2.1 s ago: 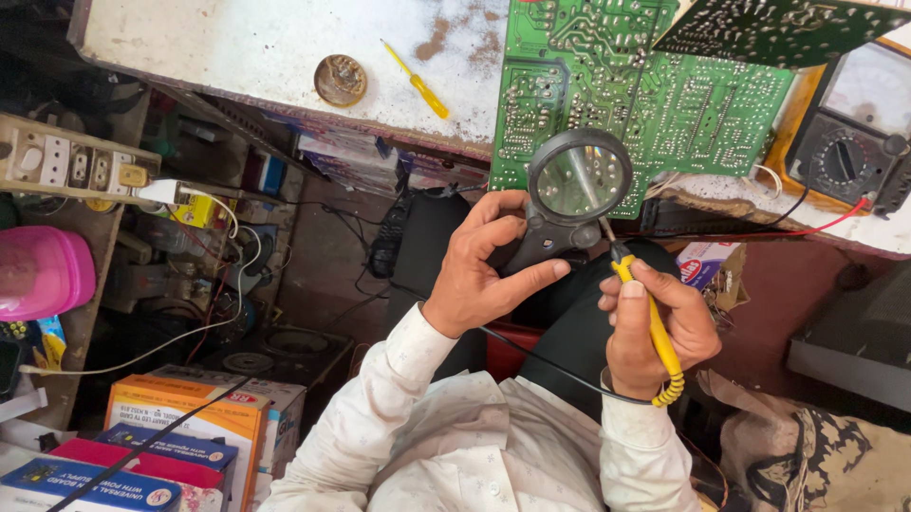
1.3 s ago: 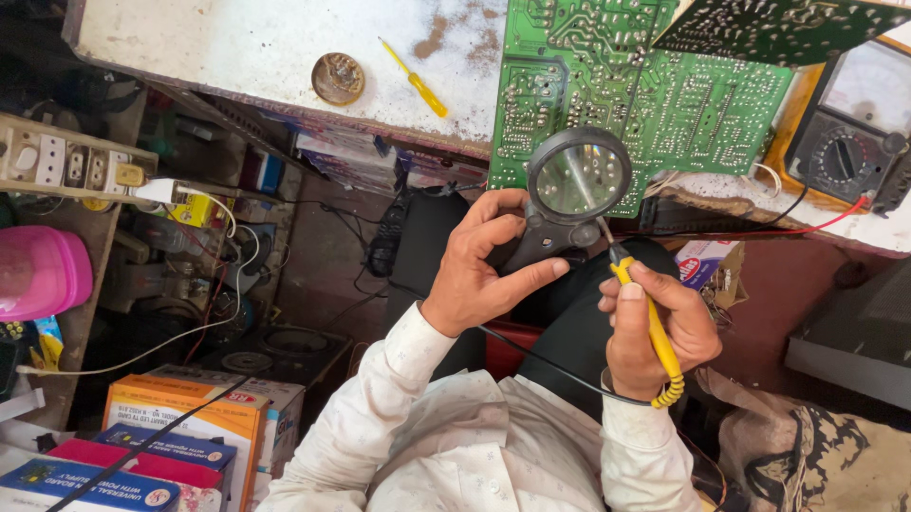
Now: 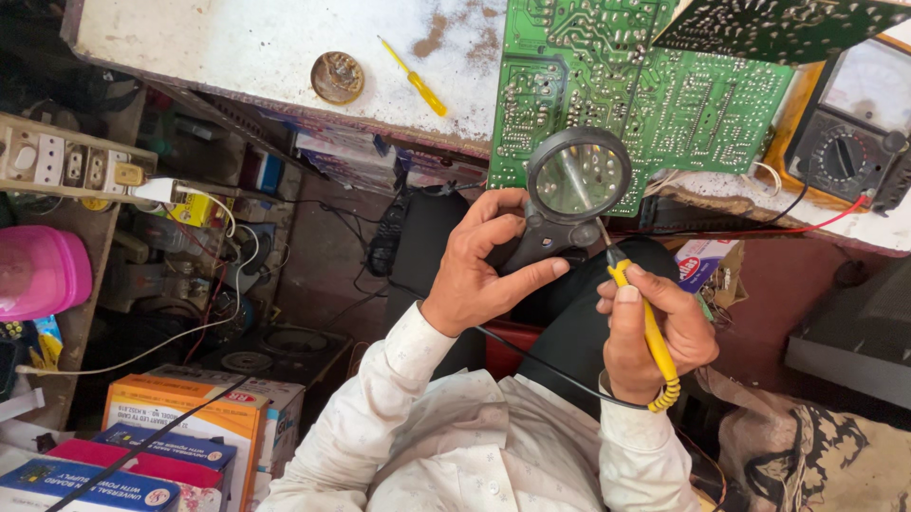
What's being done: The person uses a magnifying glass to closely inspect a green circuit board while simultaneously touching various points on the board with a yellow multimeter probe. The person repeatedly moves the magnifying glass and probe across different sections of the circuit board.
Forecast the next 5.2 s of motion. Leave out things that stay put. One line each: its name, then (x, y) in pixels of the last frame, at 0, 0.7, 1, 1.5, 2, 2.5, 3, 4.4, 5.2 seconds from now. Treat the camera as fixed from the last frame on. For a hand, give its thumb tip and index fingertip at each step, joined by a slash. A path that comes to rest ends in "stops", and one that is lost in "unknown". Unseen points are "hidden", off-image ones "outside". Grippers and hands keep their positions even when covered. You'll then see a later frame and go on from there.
yellow multimeter probe: (635, 293) (632, 293) (627, 295) (628, 296) (628, 296) (628, 296) (629, 296) (647, 293) (652, 286)
right hand: (633, 287)/(637, 274) (629, 286)/(633, 272) (623, 287)/(626, 274) (627, 287)/(630, 276) (625, 286)/(627, 275) (624, 285)/(628, 274) (627, 287)/(629, 276) (652, 285)/(652, 275) (656, 282)/(657, 268)

